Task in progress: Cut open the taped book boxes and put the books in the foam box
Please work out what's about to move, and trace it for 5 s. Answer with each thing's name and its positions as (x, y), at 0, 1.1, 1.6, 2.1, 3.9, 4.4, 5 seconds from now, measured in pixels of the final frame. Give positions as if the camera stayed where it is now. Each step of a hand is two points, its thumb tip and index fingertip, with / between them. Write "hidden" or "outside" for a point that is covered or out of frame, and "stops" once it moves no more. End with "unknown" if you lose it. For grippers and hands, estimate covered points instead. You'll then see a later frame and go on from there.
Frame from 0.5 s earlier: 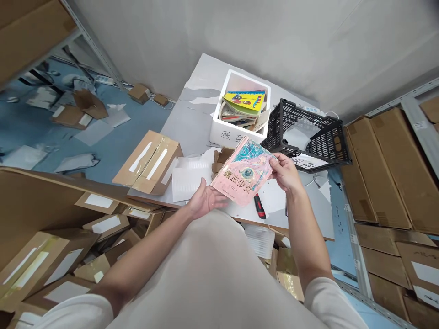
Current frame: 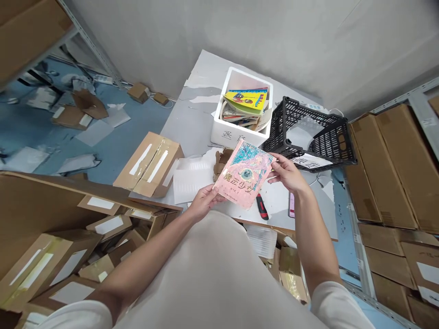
pink book: (244, 174) (246, 92) stops
empty open cardboard box: (222, 162) (222, 162) (222, 162) (262, 160) hidden hidden hidden
white foam wrapping sheet: (192, 179) (192, 179) (196, 170) hidden hidden hidden hidden
taped cardboard box with white labels: (150, 165) (150, 165) (150, 165) (150, 165) (153, 166) (157, 172) (233, 182)
left hand: (220, 189)/(225, 189) (201, 190)/(198, 183) (194, 176)/(195, 177) unknown
right hand: (271, 161)/(266, 156) (271, 133)/(276, 129) (266, 195)/(269, 194) (249, 190)/(254, 184) (219, 176)/(220, 166) (182, 150)/(183, 147) (251, 196)/(255, 193)

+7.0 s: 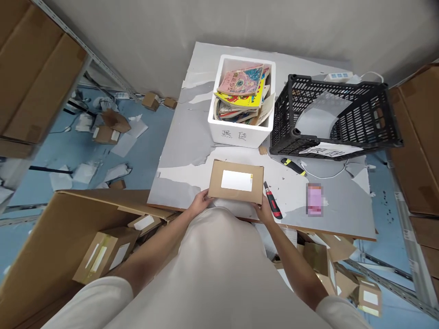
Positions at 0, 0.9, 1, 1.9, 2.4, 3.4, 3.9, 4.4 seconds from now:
red and black utility knife: (272, 201) (272, 201) (272, 201) (272, 201) (272, 201) (272, 201) (284, 186) (236, 173)
left hand: (216, 197)/(215, 191) (208, 186)/(208, 181) (212, 193)/(211, 183) (213, 177)/(215, 178) (214, 196)/(216, 187) (215, 173)/(212, 180) (225, 196)/(228, 186) (224, 191)/(228, 186)

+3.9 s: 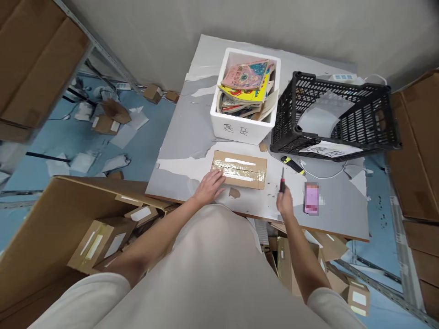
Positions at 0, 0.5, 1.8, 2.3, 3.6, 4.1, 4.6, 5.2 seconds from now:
taped cardboard box with white labels: (239, 170) (237, 168) (242, 171) (242, 172) (232, 166) (235, 161) (232, 169) (234, 167)
red and black utility knife: (282, 183) (228, 166) (285, 189) (282, 190) (256, 181) (263, 182) (269, 180) (267, 183)
left hand: (224, 188)/(227, 179) (223, 184)/(227, 179) (232, 190)/(231, 161) (231, 188)/(233, 158) (225, 180)/(219, 165) (220, 151)/(214, 144) (219, 179)/(218, 153) (223, 183)/(224, 153)
right hand: (278, 191)/(281, 182) (241, 173)/(225, 167) (285, 192)/(284, 182) (280, 195)/(277, 185) (257, 185)/(256, 181) (263, 183)/(261, 181) (270, 183)/(268, 178) (267, 192)/(264, 180)

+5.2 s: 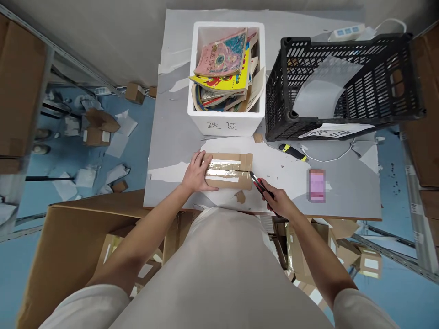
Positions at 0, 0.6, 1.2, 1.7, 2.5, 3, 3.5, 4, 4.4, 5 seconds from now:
taped cardboard box with white labels: (226, 171) (225, 174) (227, 182) (227, 175) (227, 176) (226, 179) (226, 174) (228, 177) stops
red and black utility knife: (263, 188) (282, 196) (264, 180) (262, 193) (264, 165) (222, 179) (219, 177) (278, 190) (278, 195) (274, 200)
left hand: (217, 190)/(212, 157) (212, 193)/(202, 158) (202, 177)/(203, 176) (209, 200)/(204, 183) (210, 183)/(203, 174) (217, 192)/(221, 188) (217, 190)/(221, 187) (219, 188)/(222, 186) (227, 199)/(225, 171) (227, 196)/(224, 159)
right hand: (265, 193)/(261, 179) (274, 201)/(273, 193) (255, 185)/(261, 181) (254, 199)/(259, 193) (257, 175)/(263, 176) (237, 184)/(216, 176) (228, 182)/(209, 175) (303, 199)/(273, 186) (282, 199)/(281, 184) (276, 209)/(271, 192)

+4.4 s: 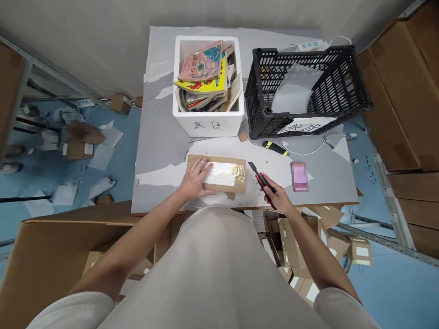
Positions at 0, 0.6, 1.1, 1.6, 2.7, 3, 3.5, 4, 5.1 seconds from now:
taped cardboard box with white labels: (217, 174) (218, 172) (217, 169) (219, 170) (212, 171) (211, 168) (213, 170) (213, 172) (210, 168)
red and black utility knife: (263, 184) (260, 187) (262, 201) (230, 169) (238, 168) (240, 181) (247, 184) (250, 199) (233, 211)
left hand: (215, 193)/(212, 166) (215, 190)/(210, 156) (218, 186)/(209, 154) (209, 188)/(200, 172) (198, 181)/(189, 160) (209, 190)/(201, 158) (210, 190)/(200, 158) (211, 190)/(199, 159) (204, 194)/(207, 179)
right hand: (266, 186)/(265, 174) (261, 197)/(257, 183) (265, 206)/(264, 192) (237, 168)/(239, 159) (248, 171)/(248, 168) (249, 184)/(252, 172) (256, 193)/(252, 179) (252, 202)/(251, 188) (222, 168)/(223, 151)

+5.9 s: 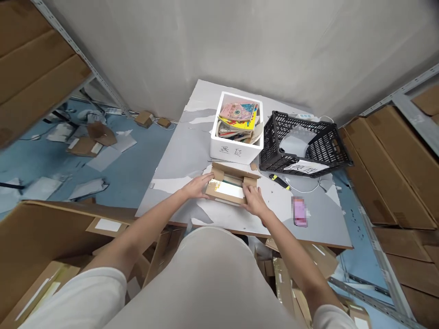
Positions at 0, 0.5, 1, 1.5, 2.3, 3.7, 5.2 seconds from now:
taped cardboard box with white labels: (232, 185) (232, 188) (233, 186) (234, 192) (233, 190) (254, 202) (254, 202)
white foam sleeve: hidden (232, 190) (232, 190) (226, 190) (230, 178) (221, 177) (183, 195)
green and white book: hidden (232, 181) (232, 181) (227, 181) (233, 179) (240, 192) (248, 191)
left hand: (210, 199)/(216, 177) (216, 185)/(222, 183) (220, 191)/(216, 178) (220, 195)/(215, 175) (220, 196)/(213, 167) (197, 178)/(201, 175) (230, 200)/(232, 200)
right hand: (242, 203)/(242, 187) (245, 202)/(239, 201) (256, 190)/(252, 185) (245, 190)/(241, 180) (253, 183)/(245, 178) (254, 185)/(250, 169) (274, 188)/(255, 167)

